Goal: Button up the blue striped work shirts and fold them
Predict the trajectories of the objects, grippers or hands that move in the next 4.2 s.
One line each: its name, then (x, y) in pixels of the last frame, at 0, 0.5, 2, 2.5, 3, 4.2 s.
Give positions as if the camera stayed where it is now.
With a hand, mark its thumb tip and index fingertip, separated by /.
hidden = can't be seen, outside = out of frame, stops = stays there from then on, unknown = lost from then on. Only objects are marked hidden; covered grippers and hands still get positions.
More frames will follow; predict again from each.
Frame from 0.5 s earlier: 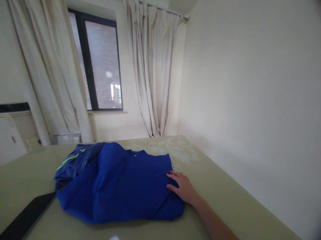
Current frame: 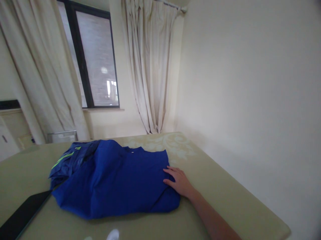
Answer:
blue work shirt with neon stripes and chest logo: (121, 180) (125, 178) (142, 196) (142, 194) (148, 194) (147, 188)
right hand: (163, 180)/(164, 170) (164, 178)/(164, 168) (204, 164)/(201, 158) (178, 186)/(176, 182) (210, 195)/(202, 190) (161, 166)/(161, 159)

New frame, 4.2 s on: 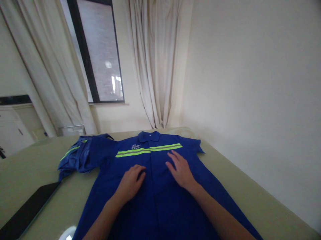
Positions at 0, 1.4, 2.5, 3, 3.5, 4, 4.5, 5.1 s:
blue work shirt with neon stripes and chest logo: (154, 183) (151, 174) (150, 171) (150, 172) (150, 172) (150, 177) stops
left hand: (142, 173)/(145, 168) (140, 175)/(146, 176) (149, 199)/(154, 197) (151, 196)/(152, 196) (151, 199)/(152, 204) (151, 224)/(152, 227) (154, 191)/(154, 189) (151, 193)/(158, 188)
right hand: (169, 162)/(168, 154) (157, 231)/(155, 212) (155, 203)/(156, 195) (157, 198)/(156, 197) (158, 201)/(156, 200) (172, 171)/(175, 170) (158, 192)/(151, 183) (159, 179)/(158, 182)

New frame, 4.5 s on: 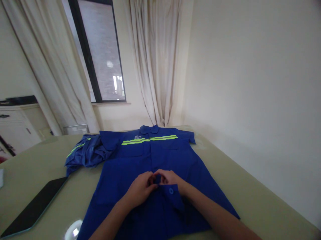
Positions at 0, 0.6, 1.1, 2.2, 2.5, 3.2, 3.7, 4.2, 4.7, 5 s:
blue work shirt with neon stripes and chest logo: (153, 170) (152, 172) (153, 173) (154, 174) (156, 177) stops
left hand: (155, 186)/(155, 184) (153, 188)/(159, 183) (151, 181)/(155, 181) (157, 187)/(159, 177) (156, 182)/(156, 187) (152, 163)/(152, 170) (153, 163)/(153, 169) (156, 170)/(157, 161) (152, 166)/(154, 168) (153, 160)/(154, 165)
right hand: (159, 187)/(152, 179) (160, 175)/(159, 177) (157, 185)/(157, 184) (163, 177)/(156, 169) (156, 173)/(155, 173) (155, 170)/(154, 171) (156, 168)/(157, 170) (161, 167)/(155, 160) (156, 160)/(154, 162) (161, 158)/(157, 156)

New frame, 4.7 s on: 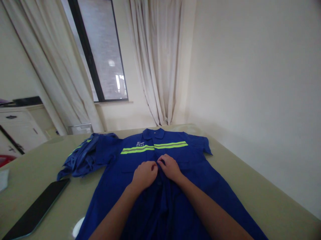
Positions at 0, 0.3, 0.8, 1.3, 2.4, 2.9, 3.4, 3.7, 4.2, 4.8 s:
blue work shirt with neon stripes and chest logo: (160, 183) (160, 181) (159, 184) (158, 184) (162, 183) (163, 192) (161, 187) (160, 186) (160, 188) (163, 188)
left hand: (155, 168)/(157, 170) (156, 162)/(157, 166) (154, 162)/(156, 163) (153, 162)/(155, 163) (159, 169)/(161, 159) (160, 179)/(161, 176) (154, 162)/(155, 164) (154, 160)/(155, 163) (154, 163)/(158, 162) (155, 168)/(160, 167)
right hand: (159, 161)/(157, 163) (165, 159)/(160, 157) (158, 165)/(158, 163) (158, 163)/(157, 165) (166, 159)/(160, 156) (159, 166)/(158, 165) (159, 163)/(158, 164) (158, 162)/(157, 164) (161, 161)/(160, 161) (171, 152)/(167, 151)

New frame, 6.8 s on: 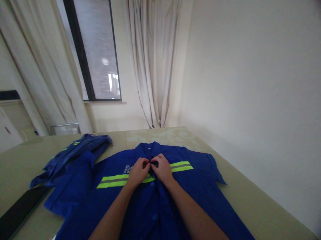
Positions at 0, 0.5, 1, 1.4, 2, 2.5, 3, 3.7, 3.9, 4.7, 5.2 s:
blue work shirt with neon stripes and chest logo: (153, 195) (152, 195) (152, 194) (152, 195) (152, 195) (152, 195) (152, 196) (154, 197) (152, 198) (116, 160) (90, 173)
left hand: (148, 163)/(149, 163) (148, 160)/(149, 162) (148, 164)/(149, 162) (148, 162)/(148, 162) (147, 162)/(148, 162) (148, 161)/(150, 162) (147, 161)/(150, 161) (157, 169)/(160, 168) (170, 212)/(176, 195) (68, 112)/(66, 106) (105, 177)/(107, 175)
right hand: (152, 163)/(150, 162) (150, 163)/(149, 161) (152, 164)/(149, 161) (151, 164)/(148, 161) (151, 164)/(149, 161) (152, 162)/(150, 161) (153, 161)/(151, 161) (173, 152)/(174, 147) (174, 151)/(174, 146) (182, 155)/(182, 146) (165, 171)/(165, 159)

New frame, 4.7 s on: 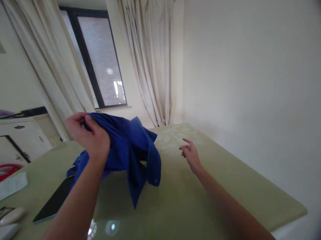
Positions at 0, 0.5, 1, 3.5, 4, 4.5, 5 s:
blue work shirt with neon stripes and chest logo: (125, 150) (108, 166) (108, 166) (164, 184) (160, 189) (160, 187) (160, 190)
left hand: (90, 117)/(88, 113) (120, 169)/(121, 168) (121, 170)/(122, 166) (134, 163)/(135, 164) (124, 166)/(125, 169) (129, 169)/(130, 172) (129, 169)/(130, 172)
right hand: (182, 147)/(183, 139) (169, 162)/(168, 152) (166, 166)/(166, 157) (198, 141)/(194, 143) (181, 149)/(177, 149) (185, 143)/(182, 147) (180, 151)/(177, 149)

